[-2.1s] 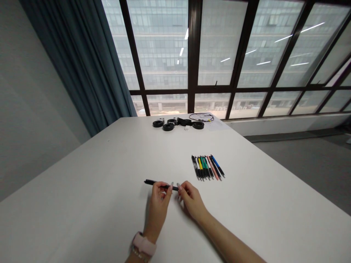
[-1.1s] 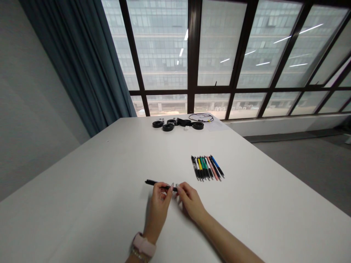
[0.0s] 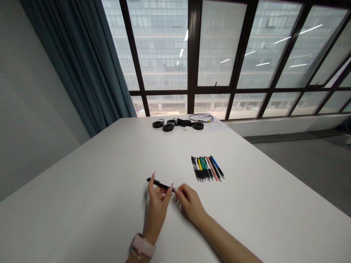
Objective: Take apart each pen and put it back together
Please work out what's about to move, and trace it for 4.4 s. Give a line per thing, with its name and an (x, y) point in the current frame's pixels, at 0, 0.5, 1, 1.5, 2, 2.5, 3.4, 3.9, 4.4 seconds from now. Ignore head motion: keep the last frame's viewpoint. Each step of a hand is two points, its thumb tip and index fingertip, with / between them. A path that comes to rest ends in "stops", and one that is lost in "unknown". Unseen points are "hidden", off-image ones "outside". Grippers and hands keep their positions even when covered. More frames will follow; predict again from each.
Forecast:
black pen: (161, 185) (161, 187) (162, 187) (161, 187) (191, 170) (192, 166) stops
left hand: (170, 186)/(156, 176) (166, 183)/(148, 174) (166, 183)/(147, 174) (165, 182)/(145, 176) (165, 183)/(158, 175) (166, 184)/(163, 176) (169, 185)/(165, 177) (170, 186)/(167, 200) (179, 196)/(175, 210)
right hand: (175, 190)/(177, 198) (172, 196)/(175, 200) (173, 198)/(173, 197) (176, 196)/(169, 190) (195, 175)/(191, 171) (197, 175)/(194, 173) (192, 178)/(191, 171) (181, 193)/(182, 197) (175, 207)/(177, 208)

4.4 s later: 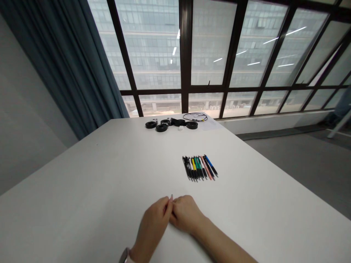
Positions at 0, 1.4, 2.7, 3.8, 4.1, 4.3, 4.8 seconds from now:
left hand: (171, 200)/(168, 213) (171, 200)/(170, 212) (170, 199)/(169, 214) (223, 225)/(213, 199) (241, 242)/(228, 213) (243, 243)/(228, 214) (238, 237)/(228, 209)
right hand: (168, 211)/(170, 211) (170, 210)/(171, 211) (169, 210)/(172, 213) (229, 198)/(222, 184) (239, 226)/(230, 203) (237, 227)/(230, 203) (239, 220)/(230, 200)

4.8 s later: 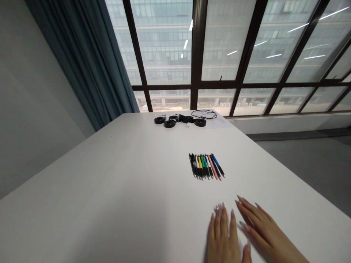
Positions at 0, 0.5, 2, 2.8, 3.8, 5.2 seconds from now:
bunch of colored pens: (205, 167) (205, 166) (131, 173) (132, 174) (132, 172) (128, 173)
blue pen with black grip: (218, 165) (217, 165) (140, 172) (145, 173) (144, 172) (142, 171)
left hand: (241, 239)/(233, 210) (199, 172)/(193, 162) (130, 183)/(136, 174) (128, 182)/(134, 173) (132, 179)/(136, 169) (129, 180)/(133, 170)
right hand: (244, 223)/(235, 201) (216, 160)/(217, 162) (134, 182)/(132, 176) (138, 182)/(140, 177) (134, 184)/(139, 175) (128, 187)/(133, 174)

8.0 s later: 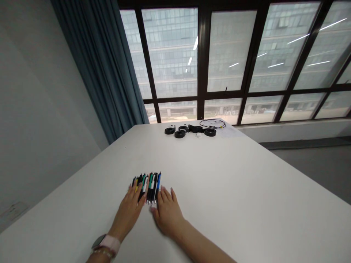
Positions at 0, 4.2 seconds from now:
left hand: (143, 198)/(147, 186) (263, 253)/(250, 226)
right hand: (151, 206)/(156, 190) (277, 252)/(268, 221)

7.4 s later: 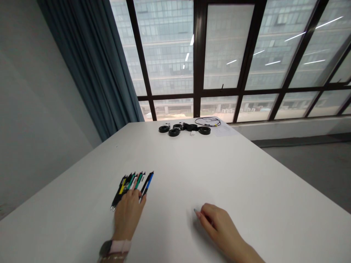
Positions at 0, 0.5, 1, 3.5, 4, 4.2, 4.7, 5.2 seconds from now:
blue pen with black grip: (147, 188) (145, 186) (185, 193) stops
left hand: (143, 193)/(140, 196) (143, 192)/(140, 196) (180, 197)/(181, 202) unknown
right hand: (197, 211)/(205, 226) (198, 210)/(204, 225) (199, 210)/(204, 223) (198, 227)/(197, 235) (198, 225)/(197, 235) (197, 224)/(197, 234) (193, 213)/(195, 223) (184, 202)/(190, 206)

